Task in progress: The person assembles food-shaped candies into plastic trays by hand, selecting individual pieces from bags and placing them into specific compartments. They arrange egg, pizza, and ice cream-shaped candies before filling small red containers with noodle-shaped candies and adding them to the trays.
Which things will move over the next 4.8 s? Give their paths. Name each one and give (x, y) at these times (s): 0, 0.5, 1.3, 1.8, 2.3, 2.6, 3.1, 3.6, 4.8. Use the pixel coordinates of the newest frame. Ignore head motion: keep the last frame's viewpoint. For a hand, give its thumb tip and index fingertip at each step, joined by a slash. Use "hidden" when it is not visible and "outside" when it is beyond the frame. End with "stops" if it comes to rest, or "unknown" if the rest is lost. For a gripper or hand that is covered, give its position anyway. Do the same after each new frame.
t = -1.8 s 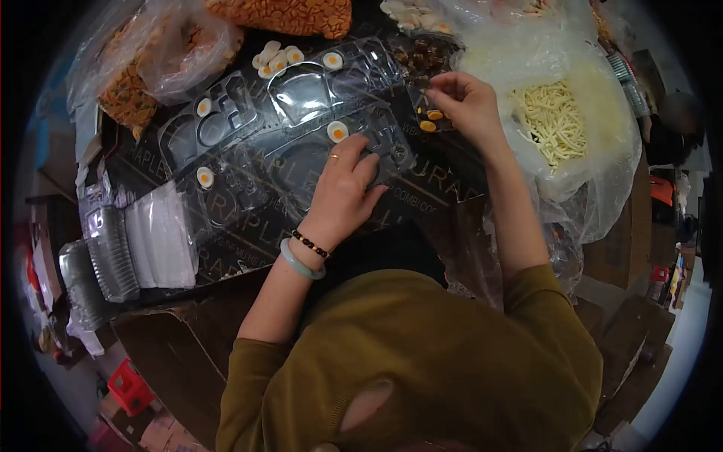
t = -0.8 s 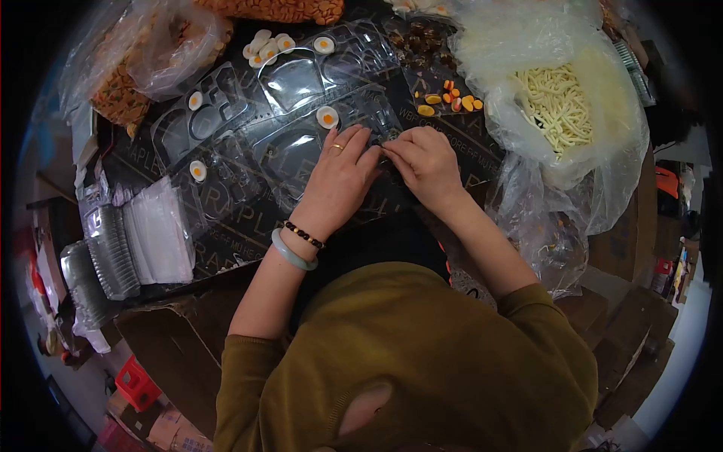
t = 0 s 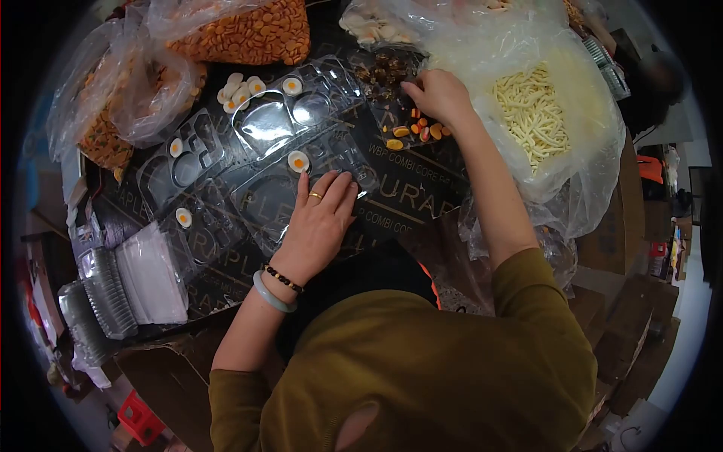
brown cola gummy: hidden (408, 78) (350, 105) (344, 104) (338, 103) stops
brown cola gummy: hidden hidden hidden hidden (403, 85) (404, 84) (223, 229) (221, 237) (227, 234)
left hand: (347, 217)/(356, 186) (314, 143)/(309, 124) (335, 125)/(333, 102) (350, 128)/(340, 97) (250, 234)/(222, 198) (244, 252)/(212, 221) (230, 252)/(203, 235) (228, 255)/(211, 238) (193, 205)/(182, 194)
right hand: (416, 92)/(422, 90) (409, 85)/(412, 81) (358, 102)/(357, 97) (404, 78)/(404, 68) (405, 86)/(410, 79) (402, 85)/(408, 74) (221, 237)/(220, 223) (224, 247)/(224, 240) (356, 80)/(358, 67)

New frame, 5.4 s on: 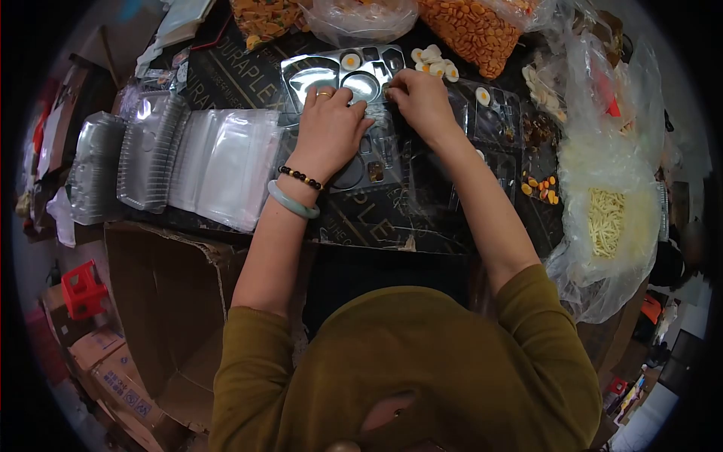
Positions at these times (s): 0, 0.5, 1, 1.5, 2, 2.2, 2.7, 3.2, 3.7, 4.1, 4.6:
hot dog candy: hidden hidden hidden (549, 198) (545, 151) (506, 112) stops
hot dog candy: hidden hidden hidden (534, 191) (487, 92) (451, 81) (358, 67) (384, 66) stops
hot dog candy: hidden hidden hidden hidden hidden hidden hidden (527, 145) (529, 167) (497, 174) (491, 178)
hot dog candy: hidden hidden hidden hidden hidden hidden hidden hidden hidden (380, 99) (384, 151)
left hand: (366, 120)/(361, 106) (397, 105)/(400, 89) (519, 178)/(527, 173) (534, 190)/(536, 187) (497, 80)/(497, 76) (411, 61)/(414, 55) (355, 61)/(358, 55) (384, 60)/(381, 58) (385, 67)/(381, 64) (382, 96)/(387, 85) (379, 147)/(379, 134)
right hand: (391, 90)/(394, 88) (412, 105)/(413, 98) (555, 199)/(559, 189) (542, 191)/(547, 193) (550, 151)/(545, 150) (509, 112)/(510, 112) (516, 112)/(512, 107) (533, 149)/(528, 135) (537, 170)/(535, 163) (500, 181)/(504, 182) (494, 183)/(497, 189)

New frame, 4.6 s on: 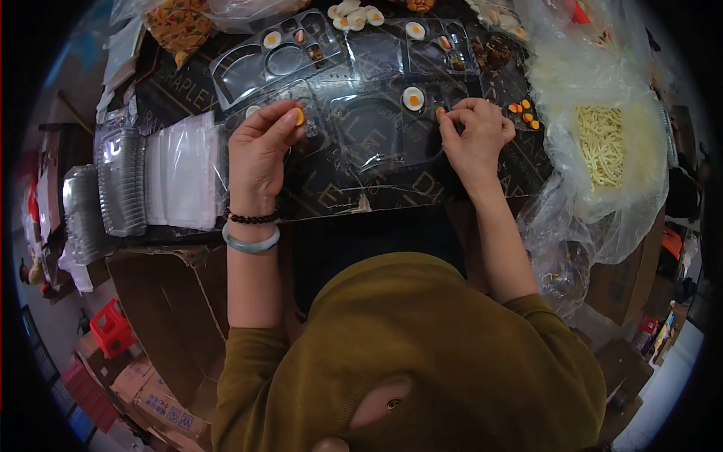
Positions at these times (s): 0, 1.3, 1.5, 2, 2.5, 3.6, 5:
hot dog candy: (298, 116) (267, 125) (271, 125) (280, 125) stops
burger candy: hidden hidden hidden hidden hidden (263, 46) (290, 28)
left hand: (290, 114)/(291, 101) (270, 161)/(252, 145) (280, 158)/(269, 139) (287, 150)/(275, 131) (520, 109)/(523, 106) (253, 40)/(255, 38) (257, 46)/(258, 47)
right hand: (446, 117)/(451, 123) (269, 124)/(276, 122) (283, 121)/(287, 119) (390, 85)/(391, 70) (532, 119)/(532, 115) (433, 25)/(437, 26) outside

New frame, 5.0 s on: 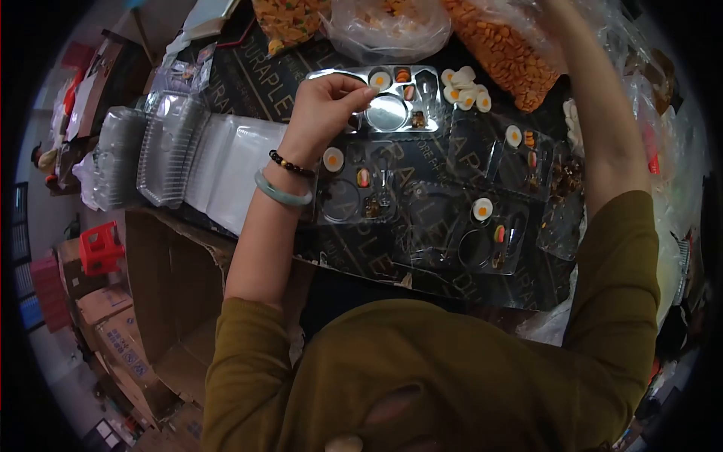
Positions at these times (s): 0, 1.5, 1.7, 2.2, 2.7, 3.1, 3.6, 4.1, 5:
burger candy: (372, 92) (355, 159) stops
burger candy: hidden (398, 115) (513, 149) (501, 214) stops
left hand: (373, 92)/(371, 91) (351, 178)/(344, 167) (354, 178)/(355, 160) (443, 244)/(455, 212) (479, 253)/(500, 222) (455, 283)/(468, 249) (442, 273)/(451, 240) (442, 276)/(446, 243) (456, 284)/(471, 261)
right hand: (500, 13)/(499, 9) (391, 127)/(387, 112) (509, 156)/(506, 148) (510, 218)/(517, 206) (508, 227)/(518, 216) (671, 198)/(676, 193) (666, 163)/(670, 166) (659, 164)/(657, 166) (682, 219)/(668, 202)

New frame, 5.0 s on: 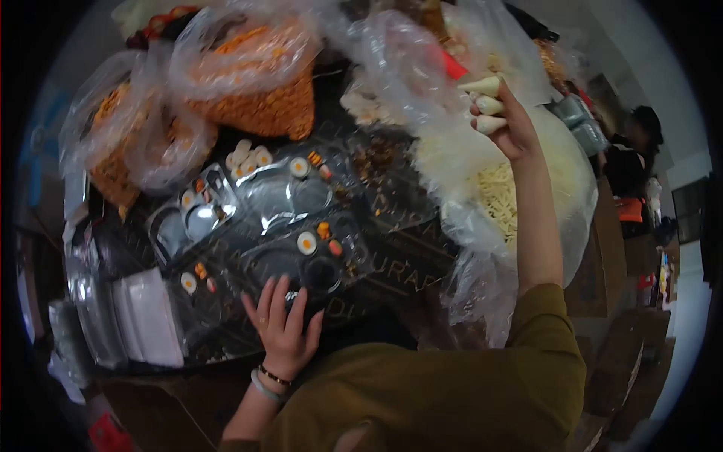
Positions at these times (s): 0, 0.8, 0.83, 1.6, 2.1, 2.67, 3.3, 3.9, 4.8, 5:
yellowish ice cream cone candy: (481, 86) hidden hidden (216, 190) stops
yellowish ice cream cone candy: (487, 105) (335, 136) (335, 137) (336, 164) stops
white ice cream cone candy: (489, 124) hidden hidden hidden hidden hidden (237, 270) (221, 261) (241, 270) (241, 270)
left hand: (313, 314)/(302, 292) (221, 171)/(205, 172) (220, 170)/(205, 172) (266, 294)/(257, 283) (232, 320)/(214, 308) (240, 316)/(211, 299) (234, 307)/(185, 273) (239, 303)/(191, 270) (256, 318)/(218, 272) (166, 253)/(141, 222)
right hand: (502, 82)/(477, 84) (327, 174)/(333, 147) (330, 178)/(334, 148) (337, 242)/(328, 222) (335, 184)/(333, 175) (208, 301)/(192, 260) (227, 272)/(209, 248) (209, 263)/(211, 256) (299, 310)/(285, 263) (306, 293)/(291, 258)

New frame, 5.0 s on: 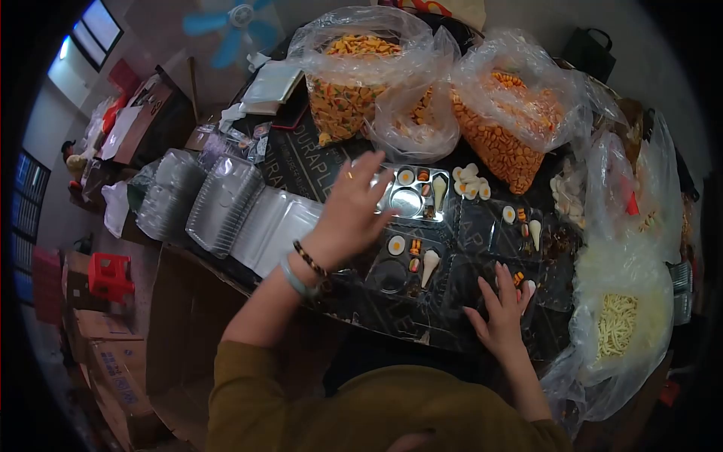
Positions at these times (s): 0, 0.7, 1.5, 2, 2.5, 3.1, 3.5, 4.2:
handful of pizza slice candies: hidden hidden (454, 223) (471, 278) (468, 294) (480, 295) (480, 296) (486, 290)
pizza slice candy: hidden hidden hidden (487, 267) (507, 295) (500, 300) stops
left hand: (393, 210)/(392, 171) (360, 60)/(363, 51) (459, 203)/(467, 201) (482, 262)/(489, 259) (481, 287)/(486, 280) (497, 298)/(499, 290) (491, 299)/(492, 293) (492, 293)/(486, 286)
right hand: (468, 314)/(483, 282) (484, 292)/(489, 274) (498, 263)/(501, 247) (495, 269)/(491, 265) (516, 299)/(514, 289) (507, 309)/(508, 301) (497, 314)/(501, 311) (503, 303)/(506, 299)

